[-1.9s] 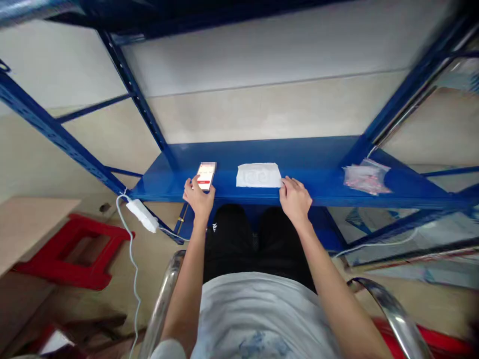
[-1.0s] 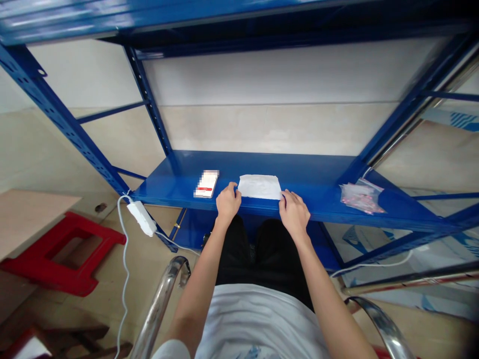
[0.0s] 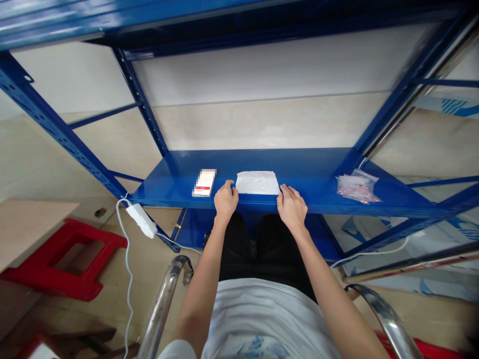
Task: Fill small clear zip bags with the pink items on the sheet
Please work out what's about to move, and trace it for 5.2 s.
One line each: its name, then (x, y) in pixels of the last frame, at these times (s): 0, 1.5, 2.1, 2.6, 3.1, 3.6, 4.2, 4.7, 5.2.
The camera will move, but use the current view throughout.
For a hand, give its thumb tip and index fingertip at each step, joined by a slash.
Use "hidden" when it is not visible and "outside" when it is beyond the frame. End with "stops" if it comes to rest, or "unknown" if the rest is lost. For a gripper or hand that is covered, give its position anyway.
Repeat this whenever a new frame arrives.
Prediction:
stack of clear zip bags with pink items: (357, 186) hidden (348, 181) (312, 175) stops
small clear zip bag: hidden hidden hidden hidden (316, 168) (282, 183) (271, 179) stops
left hand: (233, 188)/(233, 183) (306, 188)/(308, 183) (342, 184)/(338, 184) (309, 181)/(304, 174) (304, 177)/(300, 171) (275, 181)/(277, 180) (279, 181)/(277, 183) (278, 179)/(272, 183) (271, 177)/(271, 181)

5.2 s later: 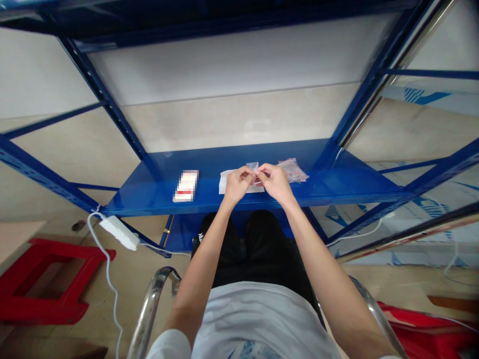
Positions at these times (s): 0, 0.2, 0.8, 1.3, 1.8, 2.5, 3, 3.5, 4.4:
small clear zip bag: (254, 176) (252, 176) (252, 174) (247, 173) (239, 165) (232, 168) (237, 158) (231, 166) (263, 170)
left hand: (254, 175)/(254, 179) (251, 174)/(252, 179) (244, 175)/(253, 172) (245, 173)/(243, 166) (226, 170)/(227, 166) (226, 178)/(227, 167) (224, 173)/(223, 165) (225, 167)/(226, 166) (262, 178)/(256, 163)
right hand: (254, 171)/(254, 176) (254, 172)/(251, 177) (253, 172)/(251, 176) (249, 167)/(254, 169) (245, 162)/(245, 164) (235, 166)/(230, 164) (240, 155)/(241, 156) (232, 171)/(239, 168) (269, 170)/(270, 170)

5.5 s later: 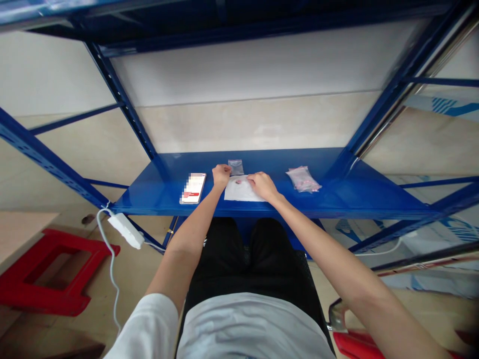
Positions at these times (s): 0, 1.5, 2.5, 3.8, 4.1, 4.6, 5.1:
left hand: (230, 172)/(232, 169) (304, 183)/(301, 181) (260, 186)/(254, 190) (259, 182)/(260, 187) (259, 183)/(260, 187) (253, 184)/(258, 182) (252, 179)/(257, 177)

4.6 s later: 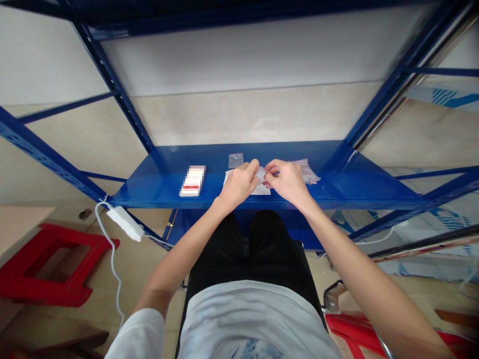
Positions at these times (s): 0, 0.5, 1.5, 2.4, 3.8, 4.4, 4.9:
small clear zip bag: (261, 177) (253, 171) (251, 163) (244, 168) (250, 157) stops
left hand: (254, 175)/(259, 174) (252, 171)/(257, 169) (252, 181)/(243, 167) (251, 180)/(241, 170) (244, 158)/(242, 155) (270, 161)/(268, 157) (304, 180)/(296, 169)
right hand: (264, 175)/(262, 173) (263, 165)/(262, 161) (258, 163)/(253, 166) (246, 163)/(246, 164) (255, 160)/(254, 156) (284, 157)/(278, 156) (311, 177)/(315, 179)

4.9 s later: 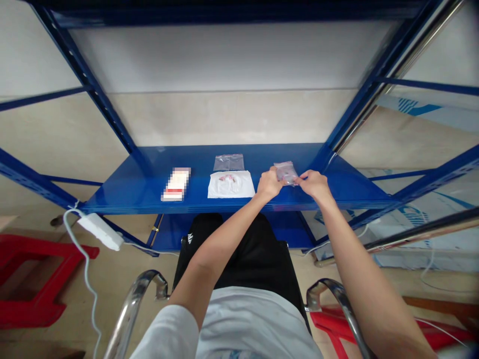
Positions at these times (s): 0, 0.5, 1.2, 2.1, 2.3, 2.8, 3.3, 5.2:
left hand: (288, 182)/(280, 171) (278, 168)/(273, 155) (236, 174)/(239, 176) (243, 178)/(241, 180) (246, 180)/(243, 180) (241, 177)/(243, 179) (242, 176)/(243, 174) (227, 169)/(236, 169)

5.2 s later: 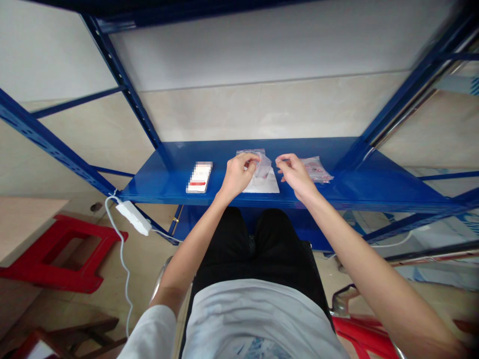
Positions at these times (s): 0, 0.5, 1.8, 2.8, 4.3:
right hand: (273, 159)/(273, 162) (264, 174)/(269, 171) (262, 162)/(262, 158) (262, 156)/(262, 157) (265, 153)/(263, 150)

